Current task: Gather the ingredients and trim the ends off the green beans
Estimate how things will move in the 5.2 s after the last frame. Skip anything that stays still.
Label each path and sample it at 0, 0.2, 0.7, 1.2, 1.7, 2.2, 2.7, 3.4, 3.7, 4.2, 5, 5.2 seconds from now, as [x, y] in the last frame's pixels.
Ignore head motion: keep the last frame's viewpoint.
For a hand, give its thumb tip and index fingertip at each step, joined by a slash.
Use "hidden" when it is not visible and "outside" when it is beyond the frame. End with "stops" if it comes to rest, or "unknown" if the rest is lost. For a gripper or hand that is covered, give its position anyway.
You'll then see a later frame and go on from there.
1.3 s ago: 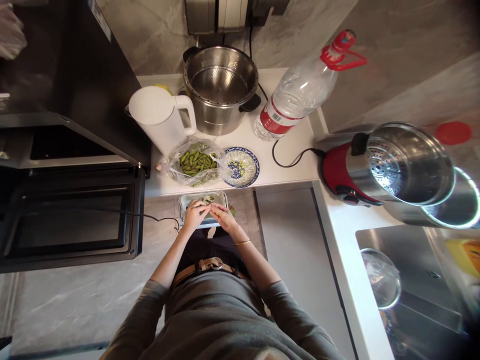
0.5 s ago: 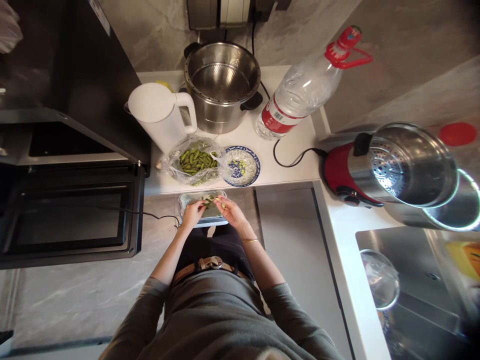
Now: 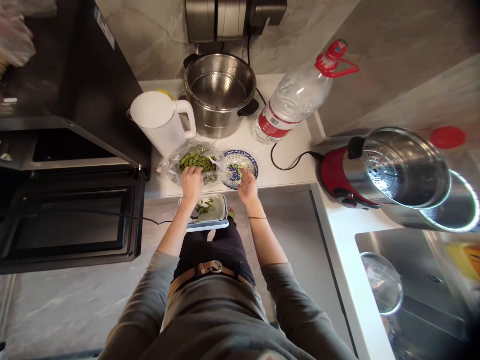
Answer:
green bean pod: hidden hidden [201, 186] [211, 206] [211, 204] [208, 207] [208, 207] [210, 208] [208, 206] [208, 210] hidden hidden
left hand: [198, 173]/[203, 170] [193, 159]/[196, 159] [203, 184]/[203, 182] [210, 207]/[210, 205] [210, 207]/[212, 208] [206, 201]/[212, 211] [205, 205]/[207, 212] [209, 208]/[207, 210] [204, 204]/[208, 211] [204, 209]/[204, 210] [199, 176]/[203, 174] [201, 168]/[203, 168]
right hand: [246, 171]/[241, 168] [240, 175]/[238, 169] [213, 195]/[212, 192] [213, 200]/[214, 202] [213, 201]/[213, 203] [209, 207]/[211, 208] [210, 204]/[210, 206] [210, 205]/[213, 211] [210, 205]/[212, 213] [207, 209]/[209, 207] [240, 178]/[240, 172] [233, 185]/[232, 181]

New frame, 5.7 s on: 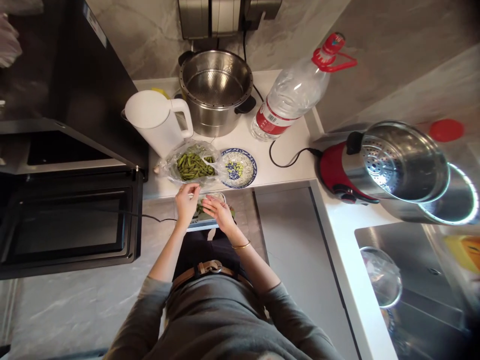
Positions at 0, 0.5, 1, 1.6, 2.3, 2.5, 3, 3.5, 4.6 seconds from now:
green bean pod: [193, 191] [204, 208] [211, 206] [211, 207] [207, 204] [206, 207] [206, 206] [206, 207] hidden
left hand: [198, 187]/[199, 186] [201, 203]/[201, 206] [208, 210]/[208, 209] [209, 209]/[209, 208] [208, 206]/[204, 217] [205, 207]/[202, 217] [204, 209]/[206, 213] [203, 208]/[204, 213] [192, 164]/[191, 164]
right hand: [211, 198]/[208, 197] [208, 205]/[209, 202] [212, 203]/[214, 202] [211, 204]/[212, 203] [210, 205]/[209, 202] [207, 205]/[208, 205] [207, 206]/[207, 207] [205, 209]/[207, 208] unknown

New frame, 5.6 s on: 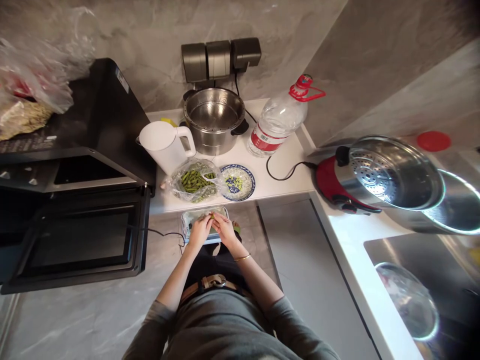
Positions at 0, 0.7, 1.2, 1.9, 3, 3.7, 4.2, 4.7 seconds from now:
left hand: [210, 220]/[213, 217] [212, 221]/[213, 223] [212, 225]/[214, 225] [208, 224]/[209, 228] [205, 220]/[206, 222] [205, 221]/[204, 220] [196, 184]/[198, 182] [193, 177]/[196, 175]
right hand: [214, 214]/[212, 214] [215, 218]/[215, 218] [214, 218]/[214, 218] [211, 219]/[212, 220] [209, 217]/[210, 221] [236, 195]/[235, 193] [235, 193]/[234, 190] [221, 205]/[220, 201]

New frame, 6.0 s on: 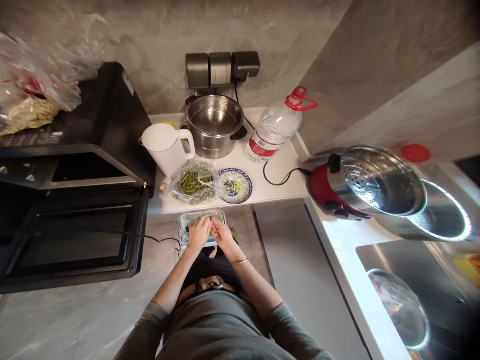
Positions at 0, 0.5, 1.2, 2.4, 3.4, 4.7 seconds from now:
green bean pod: [211, 220] [211, 214] [208, 210] [207, 216] stops
left hand: [210, 222]/[210, 223] [210, 215]/[214, 221] [206, 208]/[209, 215] [204, 217]/[207, 218] stops

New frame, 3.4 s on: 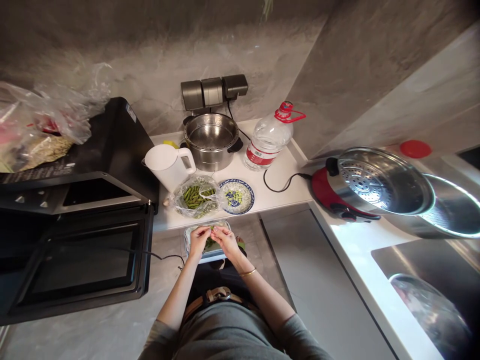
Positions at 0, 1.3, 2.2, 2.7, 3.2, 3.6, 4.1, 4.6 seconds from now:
left hand: [211, 229]/[212, 229] [209, 230]/[211, 229] [211, 235]/[214, 229] [211, 240]/[214, 241] [205, 238]/[209, 236] [205, 227]/[211, 222] [191, 200]/[191, 200] [200, 226]/[202, 227]
right hand: [214, 229]/[214, 229] [210, 233]/[211, 230] [212, 231]/[214, 231] [211, 239]/[211, 237] [220, 235]/[218, 230] [235, 204]/[233, 199] [228, 220]/[227, 214] [211, 222]/[210, 221]

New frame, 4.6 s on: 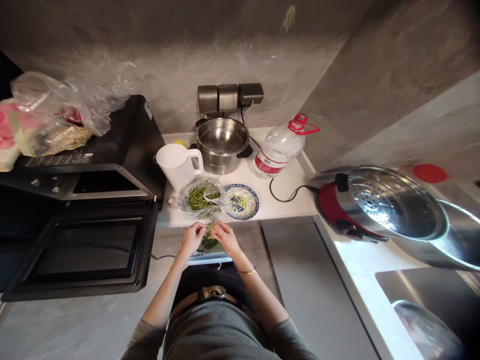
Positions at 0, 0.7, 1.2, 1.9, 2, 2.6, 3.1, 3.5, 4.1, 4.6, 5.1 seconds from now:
green bean pod: [208, 227] [217, 234] [216, 235] stops
left hand: [203, 227]/[205, 228] [216, 240]/[217, 237] [216, 231]/[211, 244] [213, 235]/[215, 235] [213, 235]/[215, 235] [210, 234]/[211, 238] [215, 229]/[208, 243] [211, 232]/[212, 241] [211, 236]/[211, 238] [213, 238]/[218, 238] [210, 234]/[215, 232]
right hand: [214, 225]/[213, 224] [219, 230]/[217, 232] [218, 233]/[216, 231] [217, 235]/[217, 230] [217, 235]/[217, 230] [214, 237]/[213, 229] [214, 238]/[213, 232] [213, 238]/[213, 230] [219, 233]/[217, 234] [218, 234]/[214, 239] [215, 236]/[213, 236]

